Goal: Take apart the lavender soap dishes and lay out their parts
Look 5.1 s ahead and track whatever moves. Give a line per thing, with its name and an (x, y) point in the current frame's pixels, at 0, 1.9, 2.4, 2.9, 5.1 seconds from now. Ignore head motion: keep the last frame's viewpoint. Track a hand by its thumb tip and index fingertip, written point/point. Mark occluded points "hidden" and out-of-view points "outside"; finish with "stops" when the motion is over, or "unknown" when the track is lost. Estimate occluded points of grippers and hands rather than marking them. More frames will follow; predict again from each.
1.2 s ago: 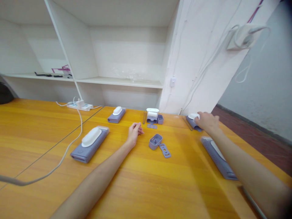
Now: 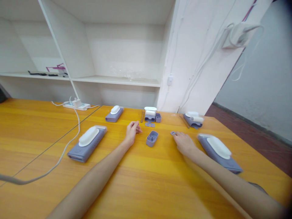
lavender slotted plate: (173, 134) hidden (199, 131) stops
right hand: (179, 139)/(174, 138) (191, 132)/(190, 132) (181, 126)/(182, 127) (144, 138)/(154, 138) unknown

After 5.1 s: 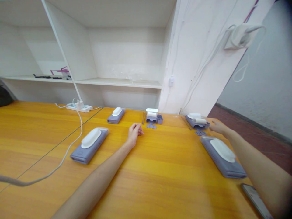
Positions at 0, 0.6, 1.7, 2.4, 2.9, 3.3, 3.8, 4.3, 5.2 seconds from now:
lavender soap dish shell: (90, 148) (90, 148) (90, 148) (140, 141) (160, 139) (154, 136) (154, 136) (153, 134) (153, 132)
white oval brush: (91, 138) (91, 138) (91, 138) (139, 137) (159, 133) (153, 131) (153, 131) (152, 129) (151, 128)
white lint roller with clear cap: (104, 130) (104, 130) (104, 130) (148, 138) hidden hidden hidden (164, 133) (164, 130)
left hand: (141, 123)/(140, 127) (141, 124)/(140, 127) (135, 138)/(134, 129) (142, 146)/(141, 133) (162, 145)/(159, 129) (154, 141)/(151, 125) (154, 143)/(149, 126) (153, 140)/(148, 124) (153, 138)/(146, 122)

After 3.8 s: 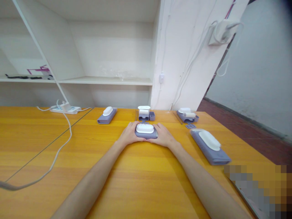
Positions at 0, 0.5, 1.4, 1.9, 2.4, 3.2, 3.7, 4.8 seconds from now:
lavender soap dish shell: (146, 133) (145, 131) (144, 129) (145, 132) (139, 125) (141, 126) (143, 128) (147, 130)
white oval brush: (145, 128) (144, 127) (143, 125) (144, 127) (138, 121) (140, 122) (142, 124) (144, 130)
left hand: (146, 140)/(141, 123) (145, 138)/(139, 122) (145, 135)/(137, 120) (145, 138)/(139, 121) (140, 130)/(131, 117) (143, 132)/(134, 118) (144, 134)/(136, 119) (150, 134)/(142, 122)
right hand: (148, 140)/(151, 129) (150, 137)/(154, 125) (150, 134)/(157, 118) (149, 138)/(152, 121) (158, 128)/(158, 121) (149, 137)/(149, 128) (158, 127)/(157, 119) (148, 138)/(149, 124)

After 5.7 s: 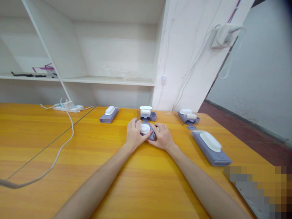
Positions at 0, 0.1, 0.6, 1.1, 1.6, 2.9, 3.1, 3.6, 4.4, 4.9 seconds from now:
lavender soap dish shell: (149, 130) (149, 130) (149, 130) (149, 124) (148, 124) (153, 122) (155, 123) (153, 126) (145, 126) (142, 125)
left hand: (150, 131)/(143, 121) (150, 131)/(144, 123) (148, 130)/(143, 124) (148, 129)/(139, 121) (148, 130)/(139, 121) (143, 127)/(138, 121) (145, 131)/(139, 125) (148, 133)/(143, 120) (142, 128)/(141, 122) (140, 124)/(136, 119)
right hand: (148, 138)/(151, 124) (148, 138)/(151, 124) (150, 137)/(150, 125) (152, 134)/(150, 124) (152, 135)/(150, 126) (156, 130)/(163, 120) (159, 129)/(166, 120) (156, 133)/(163, 122) (146, 138)/(153, 120) (147, 137)/(150, 122)

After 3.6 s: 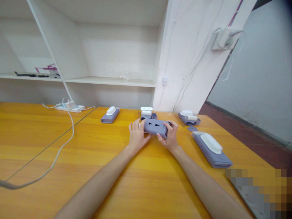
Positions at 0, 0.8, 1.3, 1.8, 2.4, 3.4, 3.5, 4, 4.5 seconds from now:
lavender soap dish shell: (155, 127) (147, 127) (143, 126) (143, 126) (142, 128) (140, 127) stops
left hand: (149, 134)/(145, 120) (143, 128)/(142, 123) (142, 125)/(137, 120) (139, 123)/(135, 119) (142, 124)/(133, 118) (141, 123)/(132, 117) (139, 123)/(131, 117) (140, 123)/(132, 118) (135, 121)/(132, 120)
right hand: (157, 134)/(164, 123) (147, 139)/(155, 121) (148, 138)/(151, 123) (149, 137)/(150, 122) (150, 138)/(148, 123) (146, 139)/(147, 128) (146, 139)/(147, 131) (146, 139)/(150, 136) (148, 140)/(150, 137)

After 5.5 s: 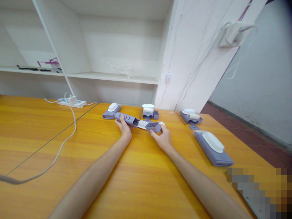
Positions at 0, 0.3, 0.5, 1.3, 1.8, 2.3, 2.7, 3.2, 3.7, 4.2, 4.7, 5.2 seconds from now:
lavender soap dish shell: (126, 119) (126, 120) (125, 119) (132, 121) (134, 121) (138, 122) (138, 122) (137, 121) (131, 121) (134, 127) (131, 130) (127, 126)
lavender soap tray: (153, 127) (156, 126) (157, 125) (160, 124) (161, 123) (159, 123) stops
lavender slotted plate on spring: (152, 124) (155, 123) (156, 122) (149, 105) (168, 100) (170, 101) (172, 101) (170, 101) (168, 99) (166, 99) (163, 104) (164, 107)
left hand: (122, 116)/(121, 117) (120, 116)/(119, 117) (119, 116)/(118, 117) (129, 115)/(125, 115) (139, 117)/(127, 112) (143, 119)/(130, 112) (143, 119)/(130, 112) (143, 119)/(130, 112) (132, 115)/(121, 114) (136, 119)/(127, 118) (137, 123)/(128, 120) (150, 118)/(149, 114)
right hand: (151, 130)/(153, 128) (154, 128)/(155, 124) (155, 127)/(157, 123) (158, 125)/(160, 122) (157, 125)/(160, 121) (155, 126)/(159, 122) (155, 126)/(159, 122) (155, 126)/(158, 122) (156, 126)/(159, 122) (157, 126)/(160, 123) (157, 127)/(160, 123) (154, 126)/(159, 123)

